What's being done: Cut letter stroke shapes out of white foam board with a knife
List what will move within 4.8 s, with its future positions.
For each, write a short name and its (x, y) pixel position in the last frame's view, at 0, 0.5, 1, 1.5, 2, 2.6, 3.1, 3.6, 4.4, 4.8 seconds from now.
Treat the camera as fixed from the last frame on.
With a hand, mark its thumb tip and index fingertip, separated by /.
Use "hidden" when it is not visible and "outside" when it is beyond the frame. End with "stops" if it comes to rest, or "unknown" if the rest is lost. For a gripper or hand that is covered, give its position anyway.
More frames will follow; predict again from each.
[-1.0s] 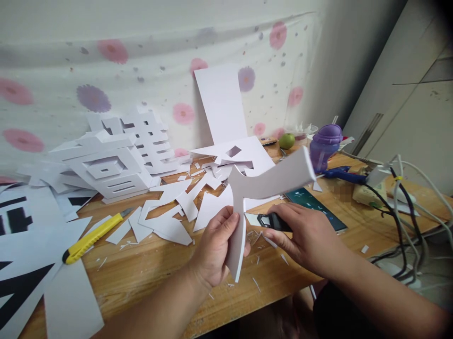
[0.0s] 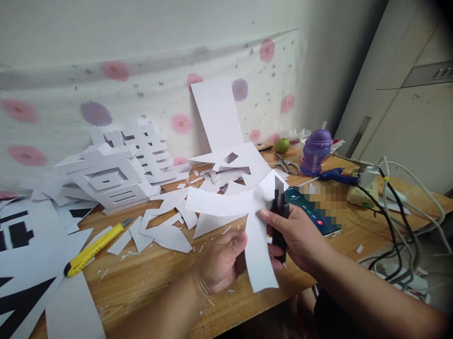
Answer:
white Y-shaped foam board stroke: (256, 201) (263, 197) (249, 204) (253, 202) (239, 206) (236, 215) (276, 193) (270, 223) (246, 204) (250, 208)
black utility knife: (279, 217) (289, 209) (274, 219) (278, 220) (262, 234) (251, 239) (305, 197) (295, 211) (270, 238) (272, 236)
left hand: (249, 231)/(272, 240) (262, 245)/(262, 245) (241, 220)/(238, 208) (242, 222)/(237, 222) (239, 221)/(234, 224) (236, 222)/(231, 224) (201, 204)/(205, 209) (262, 253)/(258, 254) (248, 234)/(254, 237) (249, 235)/(256, 245)
right hand: (258, 210)/(267, 223) (267, 203)/(277, 209) (249, 219)/(264, 230) (257, 217)/(270, 233) (251, 229)/(253, 238) (248, 233)/(248, 240) (279, 198)/(288, 203) (275, 221)/(284, 224) (270, 239)/(261, 237) (269, 228)/(267, 232)

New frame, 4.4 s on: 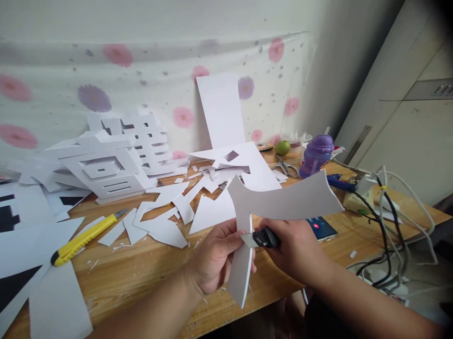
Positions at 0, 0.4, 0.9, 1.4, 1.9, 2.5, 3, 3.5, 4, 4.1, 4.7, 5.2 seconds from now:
white Y-shaped foam board stroke: (248, 202) (251, 206) (257, 212) (258, 212) (253, 208) (250, 205) (232, 195) (231, 195) (237, 201) (236, 202) (222, 201) (218, 196)
black utility knife: (268, 238) (270, 235) (271, 239) (267, 235) (269, 229) (275, 226) (276, 223) (305, 212) (308, 217) (308, 218) (289, 231) (332, 199)
left hand: (248, 232)/(253, 236) (249, 234)/(255, 244) (252, 242)/(255, 256) (253, 243)/(254, 260) (251, 241)/(252, 254) (251, 237)/(253, 244) (241, 219)/(241, 219) (239, 215)/(236, 215) (232, 208)/(229, 221) (232, 209)/(229, 221) (216, 202)/(226, 208) (210, 198)/(219, 214)
right hand: (268, 238)/(259, 236) (268, 228)/(265, 232) (273, 230)/(267, 230) (276, 221)/(269, 222) (276, 217)/(270, 214) (276, 216)/(268, 207) (265, 224)/(259, 221) (288, 193)/(288, 192) (286, 198)/(290, 201) (286, 199)/(290, 201) (270, 206)/(273, 212) (313, 207)/(312, 206)

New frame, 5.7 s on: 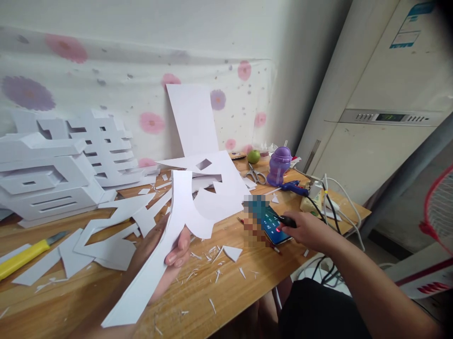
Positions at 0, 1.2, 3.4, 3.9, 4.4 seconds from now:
white Y-shaped foam board stroke: (182, 213) (182, 236) hidden hidden hidden
black utility knife: (287, 221) (206, 253) (237, 222) (240, 217) (248, 210)
left hand: (176, 220)/(179, 242) (180, 222)/(189, 212) unknown
right hand: (282, 225)/(283, 229) (190, 271)/(199, 252) (225, 228)/(234, 216) (227, 223)/(237, 212) (237, 217)/(244, 206)

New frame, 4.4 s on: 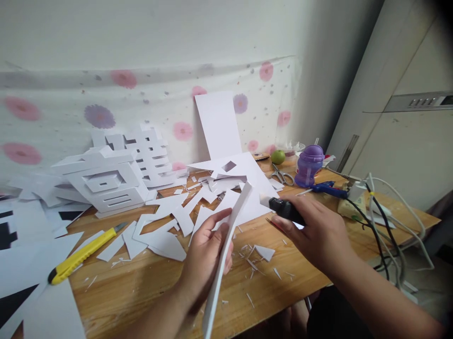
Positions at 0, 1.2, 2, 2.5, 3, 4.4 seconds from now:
white Y-shaped foam board stroke: hidden (264, 291) (248, 249) (220, 276) (230, 314) (225, 320)
black utility knife: (285, 209) (294, 263) (285, 268) (295, 293) (273, 285) (288, 251)
right hand: (275, 215)/(280, 205) (269, 283)/(289, 276) (264, 265)/(268, 274) (267, 293)/(258, 290) (275, 285)/(260, 278) (264, 262)/(262, 265)

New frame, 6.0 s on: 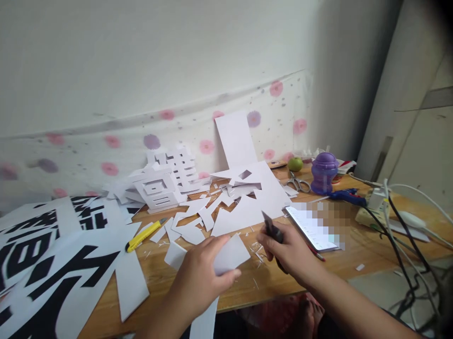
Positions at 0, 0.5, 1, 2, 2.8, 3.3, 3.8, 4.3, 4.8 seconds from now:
white Y-shaped foam board stroke: (224, 261) (252, 258) (254, 266) (265, 270) (245, 249) (247, 244) (236, 236) (205, 229) (204, 226)
black utility knife: (274, 235) (279, 236) (278, 243) (281, 237) (282, 239) (283, 244) (279, 238) (240, 309) (237, 317)
left hand: (232, 269)/(233, 237) (227, 267)/(234, 264) (231, 291)/(227, 304) (236, 278)/(235, 289) (237, 270)/(229, 290) (220, 282)/(241, 286) (207, 278)/(232, 287) (203, 259)/(205, 290) (202, 259)/(205, 288)
right hand: (255, 237)/(262, 245) (260, 225)/(266, 226) (258, 228)/(264, 231) (261, 229)/(267, 232) (264, 251)/(265, 245) (269, 263)/(277, 261) (262, 238)/(261, 234) (228, 338)/(234, 302) outside/(239, 315)

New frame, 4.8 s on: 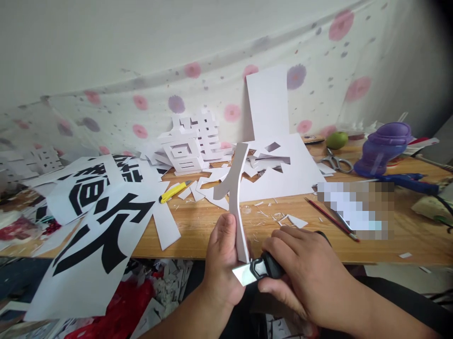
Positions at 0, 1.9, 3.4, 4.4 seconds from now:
white Y-shaped foam board stroke: (234, 186) hidden (244, 181) (255, 184)
black utility knife: (269, 266) (272, 271) (275, 269) (281, 254)
right hand: (257, 289)/(268, 265) (263, 288)/(272, 265) (266, 288)/(274, 266) (272, 268)/(277, 250)

